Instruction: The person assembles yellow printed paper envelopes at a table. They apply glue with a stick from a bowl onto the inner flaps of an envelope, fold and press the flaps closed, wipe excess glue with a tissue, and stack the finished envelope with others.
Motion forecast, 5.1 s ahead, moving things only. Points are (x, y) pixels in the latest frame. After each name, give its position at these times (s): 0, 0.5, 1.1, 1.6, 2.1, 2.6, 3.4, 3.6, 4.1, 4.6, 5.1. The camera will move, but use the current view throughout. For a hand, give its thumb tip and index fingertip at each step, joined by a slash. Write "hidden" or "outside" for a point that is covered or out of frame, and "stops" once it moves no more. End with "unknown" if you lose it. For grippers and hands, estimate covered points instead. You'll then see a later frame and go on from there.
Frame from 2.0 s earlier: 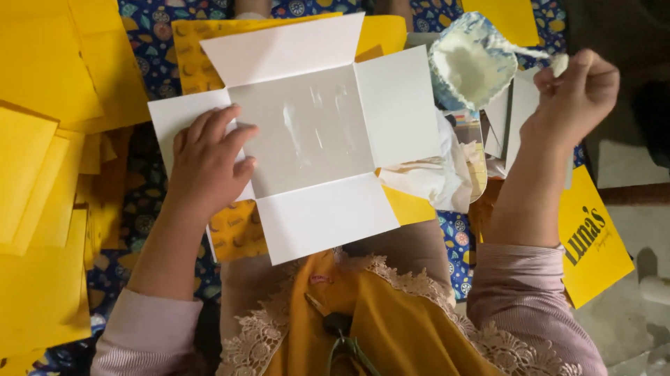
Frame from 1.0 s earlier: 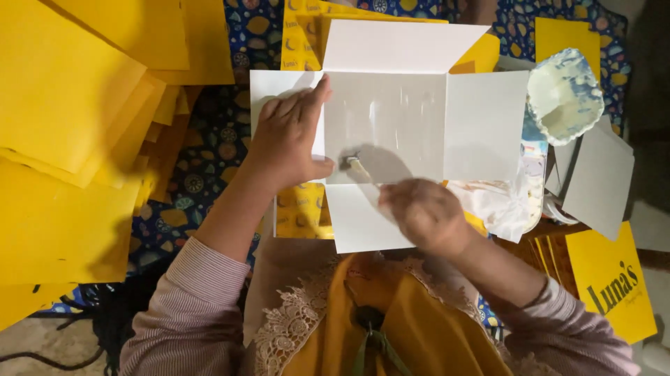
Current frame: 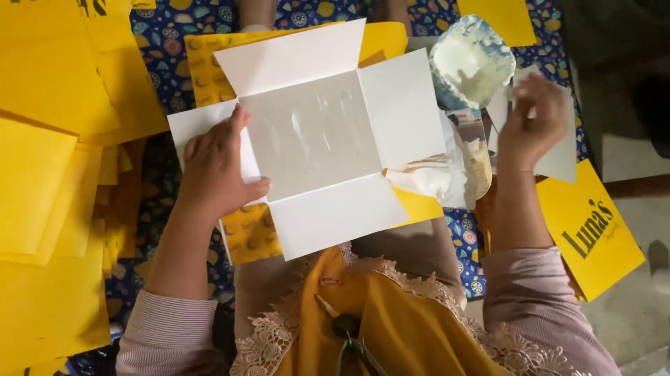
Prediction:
glue applicator stick: (502, 90) (500, 98) (500, 98) (500, 98) (500, 98) (500, 98) (517, 95) (542, 82) (518, 91) (374, 56) (358, 27)
yellow printed envelope with white flaps: (311, 134) (311, 135) (306, 141) (306, 141) (309, 139) (308, 134) (310, 150) stops
left hand: (265, 183)/(237, 105) (264, 185)/(240, 108) (267, 189)/(245, 111) (154, 157)/(134, 128) (314, 157)/(296, 107) (329, 159)/(305, 105) (332, 148)/(311, 121) (332, 148)/(310, 117) (331, 146)/(307, 110) (331, 145)/(311, 105) (331, 143)/(312, 105)
right hand: (525, 96)/(523, 92) (483, 150)/(457, 134) (315, 158)/(302, 100) (324, 171)/(314, 100) (374, 126)/(359, 63) (376, 98)/(342, 58) (537, 98)/(539, 94) (571, 72)/(569, 75) (564, 69)/(563, 73) (395, 40)/(395, 36) (378, 7)/(377, 3)

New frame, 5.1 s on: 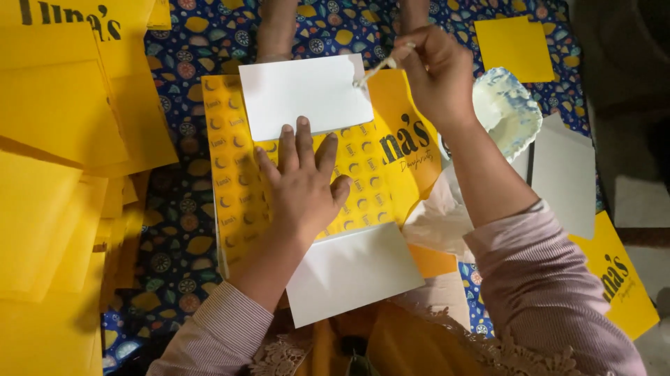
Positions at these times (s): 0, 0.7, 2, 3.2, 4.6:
glue applicator stick: (380, 67) (315, 48) (262, 89) (365, 43) (511, 137)
right hand: (401, 51)/(401, 48) (329, 32)/(326, 31) (272, 80)/(267, 79) (383, 31)/(383, 32) (536, 154)/(557, 136)

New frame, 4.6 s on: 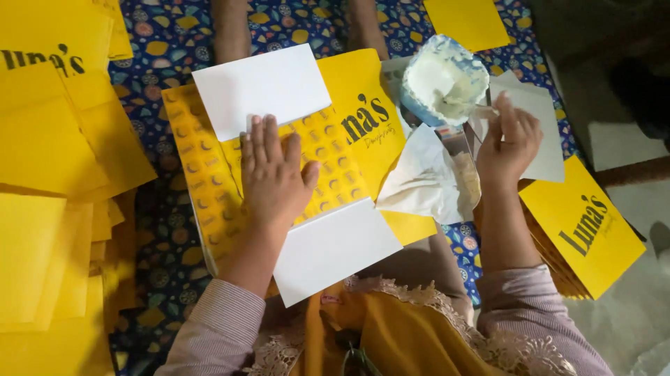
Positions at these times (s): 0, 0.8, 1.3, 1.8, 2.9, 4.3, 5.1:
glue applicator stick: (471, 107) (458, 116) stops
yellow printed envelope with white flaps: (293, 167) (289, 162) (286, 163) (289, 160) (293, 156) (297, 159) (304, 155)
crumpled white tissue: (422, 181) (422, 181) (422, 181) (422, 181) (422, 161) (424, 139) (411, 141)
left hand: (316, 159)/(291, 135) (331, 181)/(302, 145) (307, 197)/(311, 204) (281, 172)/(259, 134) (275, 168)/(261, 134) (280, 170)/(260, 129) (334, 143)/(336, 140)
right hand: (496, 118)/(508, 97) (231, 89)/(277, 95) (250, 158)/(245, 131) (277, 152)/(272, 111) (407, 194)/(400, 168) (361, 158)/(366, 152) (374, 154)/(372, 148)

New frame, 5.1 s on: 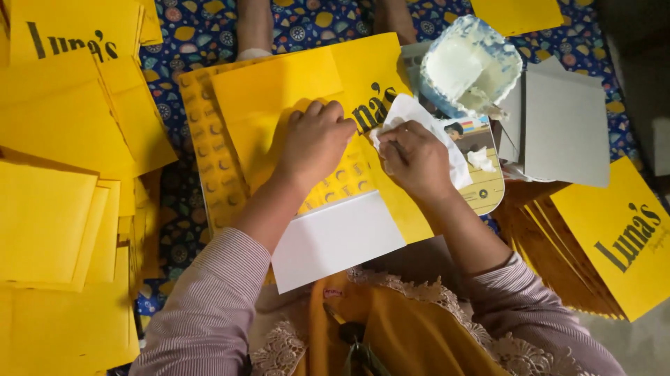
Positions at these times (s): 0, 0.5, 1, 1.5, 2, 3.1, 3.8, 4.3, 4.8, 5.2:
glue applicator stick: (488, 107) (488, 107) (488, 107) (488, 107) (488, 107) (488, 107) (493, 74) (501, 85) (459, 154) (383, 197)
yellow printed envelope with white flaps: (314, 149) (310, 155) (303, 152) (298, 156) (300, 153) (311, 151) (301, 152) (306, 149) (303, 153) (301, 151)
crumpled white tissue: (424, 136) (413, 138) (426, 156) (431, 168) (413, 159) (418, 163) (411, 162) stops
left hand: (344, 137)/(347, 134) (305, 110)/(315, 114) (310, 182)/(301, 145) (323, 201)/(311, 145) (323, 201)/(310, 147) (342, 183)/(319, 145) (343, 220)/(321, 150) (345, 217)/(329, 160) (343, 222)/(322, 152) (342, 219)/(325, 157)
right hand: (385, 149)/(383, 142) (390, 145)/(395, 131) (422, 160)/(417, 153) (485, 145)/(494, 141) (517, 136)/(497, 123) (457, 185)/(450, 167) (498, 69)/(502, 66) (507, 82)/(503, 84) (481, 147)/(476, 147) (414, 179)/(408, 183)

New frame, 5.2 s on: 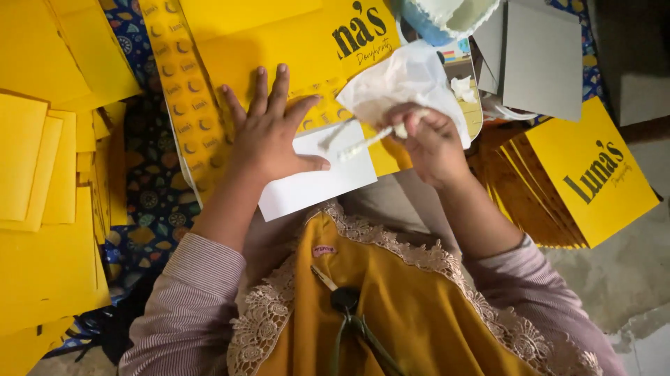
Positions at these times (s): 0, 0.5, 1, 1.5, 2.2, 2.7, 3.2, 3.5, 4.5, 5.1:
glue applicator stick: (379, 137) (385, 124) (385, 138) (395, 161) (411, 182) (482, 108) (383, 129) (383, 133) (306, 157) (292, 204)
crumpled white tissue: (403, 89) (403, 89) (403, 89) (403, 89) (384, 130) (446, 121) (444, 111) stops
left hand: (330, 168)/(313, 95) (330, 168)/(312, 96) (330, 168)/(311, 96) (330, 166)/(312, 96) (333, 166)/(315, 96) (331, 166)/(314, 97) (326, 172)/(310, 98) (328, 171)/(310, 98) (286, 154)/(300, 103) (283, 150)/(301, 99)
right hand: (414, 121)/(406, 125) (407, 120)/(401, 121) (397, 133)/(395, 137) (440, 145)/(433, 149) (459, 148)/(459, 154) (536, 110)/(529, 106) (390, 131)/(390, 129) (388, 137)/(389, 135) (320, 155)/(316, 150) (314, 204)/(297, 211)

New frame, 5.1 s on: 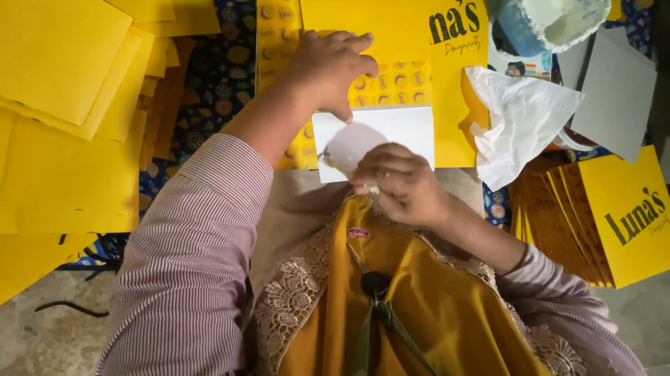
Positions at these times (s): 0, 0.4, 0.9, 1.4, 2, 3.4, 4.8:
glue applicator stick: (349, 174) (366, 172) (395, 167) (466, 165) (401, 169) (359, 143) (366, 158)
left hand: (340, 119)/(374, 70) (339, 127)/(372, 70) (337, 128)/(369, 70) (337, 130)/(367, 69) (337, 129)/(366, 69) (323, 83)/(368, 71) (322, 82)/(367, 72)
right hand: (374, 179)/(357, 181) (377, 176)/(372, 174) (404, 170)/(404, 170) (488, 168)/(486, 165) (411, 175)/(408, 173) (365, 150)/(363, 149) (376, 167)/(373, 166)

